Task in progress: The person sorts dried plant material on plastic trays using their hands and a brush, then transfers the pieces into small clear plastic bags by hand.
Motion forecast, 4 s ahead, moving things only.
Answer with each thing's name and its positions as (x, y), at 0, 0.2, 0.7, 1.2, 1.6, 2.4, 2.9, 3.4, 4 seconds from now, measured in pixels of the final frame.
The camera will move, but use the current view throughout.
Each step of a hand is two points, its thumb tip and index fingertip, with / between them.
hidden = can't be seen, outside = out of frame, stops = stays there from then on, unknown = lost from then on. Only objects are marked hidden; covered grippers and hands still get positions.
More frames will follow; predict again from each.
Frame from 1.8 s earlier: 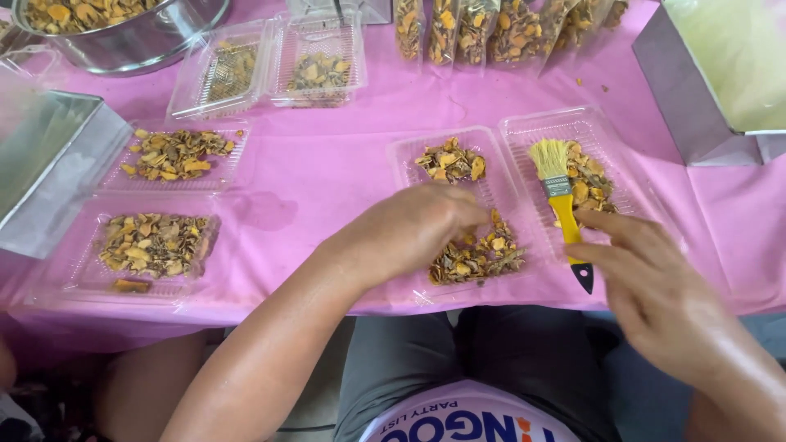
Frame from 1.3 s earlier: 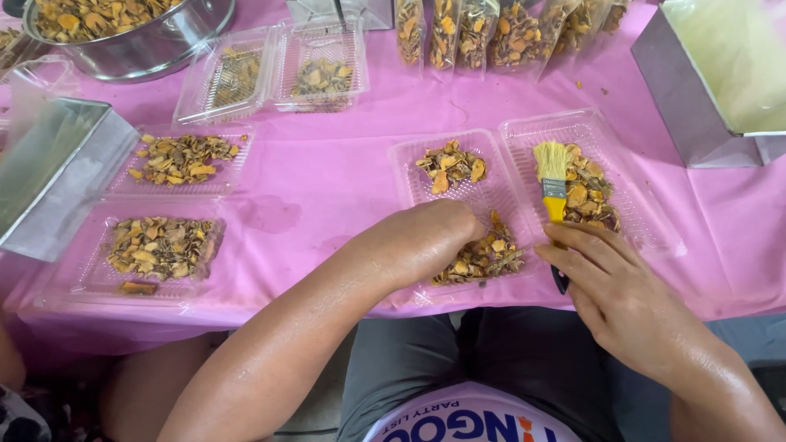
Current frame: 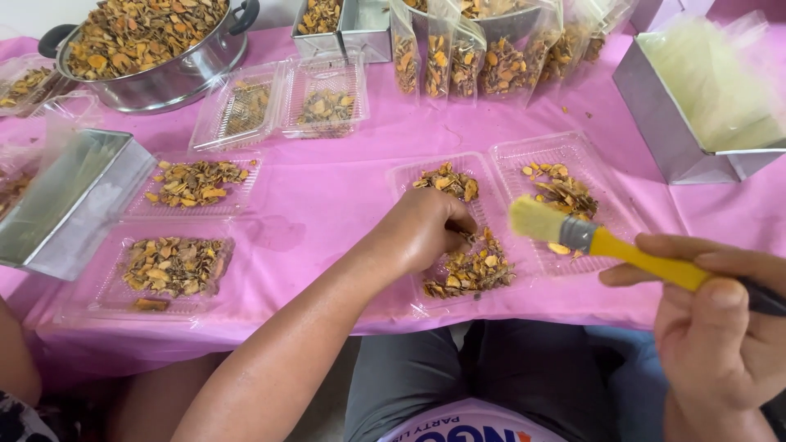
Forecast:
yellow-handled paintbrush: (632, 254) (582, 273) (579, 264) (601, 257) (602, 253) (611, 243) (611, 244) (585, 246) (664, 246)
left hand: (460, 244)/(474, 237) (470, 247)/(476, 232) (462, 237)/(469, 217) (462, 232)/(466, 214) (458, 226)/(463, 206) (463, 225)/(468, 204) (468, 225)/(471, 205) (465, 218)/(468, 197) (435, 168)/(449, 175)
right hand: (715, 280)/(700, 253) (666, 301)/(648, 278) (659, 264)/(651, 256) (667, 255)/(651, 248) (665, 246)/(652, 243) (678, 239)/(666, 233) (685, 257)/(674, 247) (660, 233)/(645, 231) (747, 250)/(730, 238)

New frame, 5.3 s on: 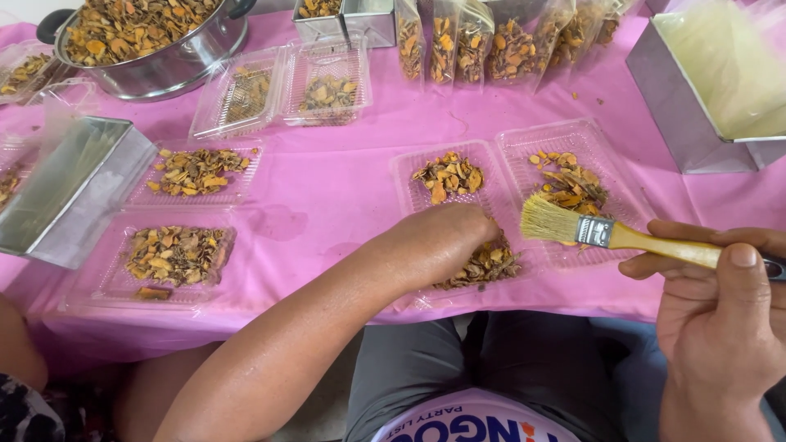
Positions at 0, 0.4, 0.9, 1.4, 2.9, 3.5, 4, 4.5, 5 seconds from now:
yellow-handled paintbrush: (648, 242) (589, 232) (512, 229) (533, 218) (615, 243) (605, 251) (627, 256) (625, 251) (610, 241)
left hand: (462, 255)/(462, 260) (441, 246)/(480, 223) (433, 297)/(437, 292) (438, 295)/(437, 290) (502, 251)/(468, 264) (450, 247)/(456, 251) (475, 250)/(483, 247) (478, 252)/(479, 239) (477, 231)/(475, 221)
right hand: (742, 248)/(731, 234) (652, 249)/(644, 235) (546, 239)/(534, 220) (562, 219)/(546, 210) (660, 250)/(652, 242) (649, 261)/(644, 249) (711, 269)/(678, 249) (693, 256)/(660, 241) (666, 241)/(651, 240)

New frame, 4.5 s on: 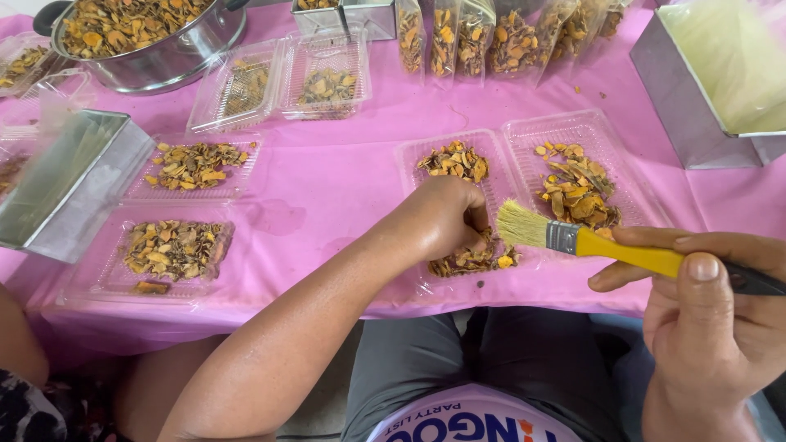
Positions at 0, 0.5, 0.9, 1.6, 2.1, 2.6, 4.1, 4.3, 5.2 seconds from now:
yellow-handled paintbrush: (632, 252) (616, 241) (627, 231) (620, 238) (619, 211) (611, 226) (670, 241) (664, 240) (524, 233)
pinch of dried orange root slices: (484, 233) (480, 224) (478, 220) (482, 216) (483, 204) (483, 203) hidden hidden hidden
left hand: (480, 251)/(482, 238) (479, 230)/(477, 219) (480, 223)/(476, 211) (481, 217)/(480, 204) (475, 208)/(476, 191) (473, 202)/(471, 186) (423, 162)/(439, 171) (428, 154)/(443, 160) (432, 296)/(438, 289)
right hand: (703, 257)/(668, 241) (675, 241)/(658, 240) (694, 231)/(677, 231) (679, 231)/(661, 233) (716, 217)/(713, 211) (689, 213)/(679, 215) (762, 248)/(740, 236) (754, 248)/(740, 236) (548, 236)/(529, 221)

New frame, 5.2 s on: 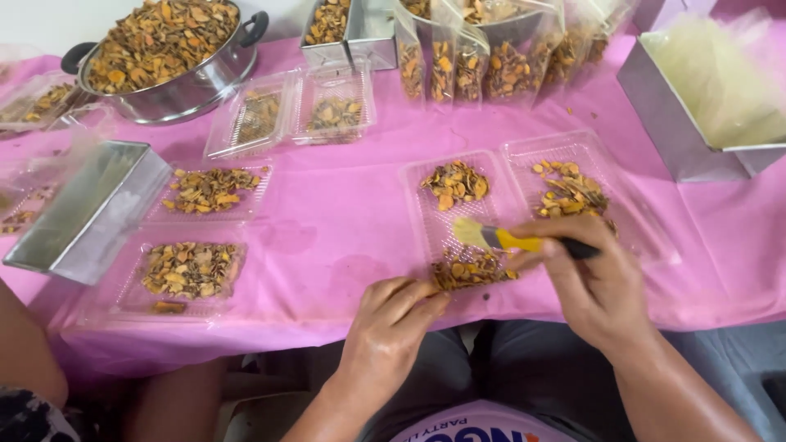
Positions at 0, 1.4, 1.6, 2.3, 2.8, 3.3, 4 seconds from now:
yellow-handled paintbrush: (522, 241) (504, 252) (510, 252) (496, 240) (499, 262) (574, 231) (626, 233)
left hand: (437, 303)/(443, 296) (436, 301)/(444, 297) (433, 299)/(442, 297) (433, 302)/(442, 303) (435, 308)/(443, 307) (436, 300)/(439, 301) (489, 268)/(491, 270)
right hand: (545, 242)/(526, 229) (528, 242)/(518, 237) (519, 247)/(510, 240) (514, 226)/(511, 226) (498, 257)/(492, 252) (601, 215)/(598, 212) (687, 219)/(681, 221)

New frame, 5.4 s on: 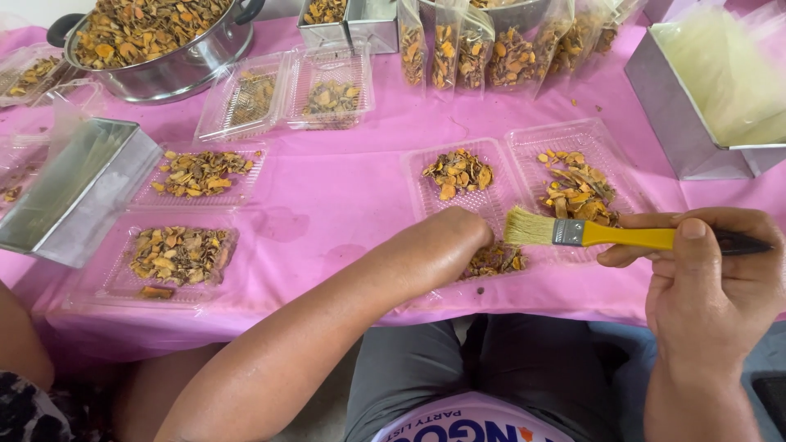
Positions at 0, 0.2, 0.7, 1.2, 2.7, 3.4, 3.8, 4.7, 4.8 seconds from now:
yellow-handled paintbrush: (630, 236) (632, 237) (632, 236) (629, 239) (634, 247) (626, 250) (613, 257) (658, 253) (658, 254)
pinch of dried orange root slices: hidden hidden hidden hidden hidden (480, 225) (480, 218) (476, 150) hidden
left hand: (456, 259)/(460, 252) (457, 265)/(456, 263) (451, 260)/(458, 268) (466, 257)/(473, 263) (475, 259)/(497, 258) (484, 240)/(491, 225) (485, 232)/(490, 215) (456, 152)/(480, 150) (450, 166)/(463, 174)
right hand: (697, 221)/(691, 221) (698, 222)/(694, 223) (698, 221)/(689, 224) (691, 224)/(685, 227) (704, 235)/(696, 235) (707, 258)/(692, 260) (702, 263)/(691, 259) (735, 255)/(732, 255) (731, 256)/(725, 255)

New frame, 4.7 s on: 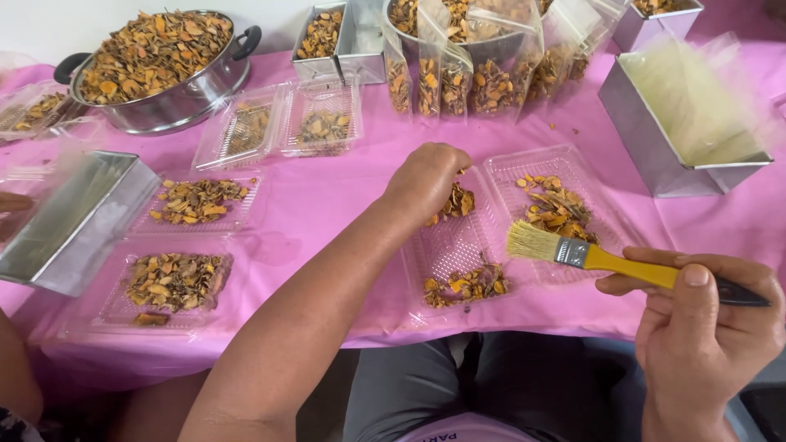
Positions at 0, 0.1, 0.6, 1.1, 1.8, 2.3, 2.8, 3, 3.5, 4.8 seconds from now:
yellow-handled paintbrush: (629, 266) (628, 268) (618, 270) (535, 271) (548, 267) (546, 247) (543, 248) (542, 249) (550, 250) (587, 265)
left hand: (442, 174)/(464, 172) (436, 188)/(449, 195) (450, 180)/(460, 194) (451, 327)/(444, 313) (418, 306)/(425, 302) (473, 292)/(475, 297) (478, 276)/(468, 288) (479, 278)/(465, 274) (450, 286)/(451, 287) (463, 246)/(469, 231)
right hand: (697, 266)/(696, 267) (694, 267)/(689, 267) (678, 268)/(675, 272) (561, 290)/(558, 275) (577, 278)/(570, 264) (588, 252)/(589, 246) (578, 252)/(575, 248) (577, 252)/(572, 247) (588, 253)/(587, 252) (644, 268)/(640, 272)

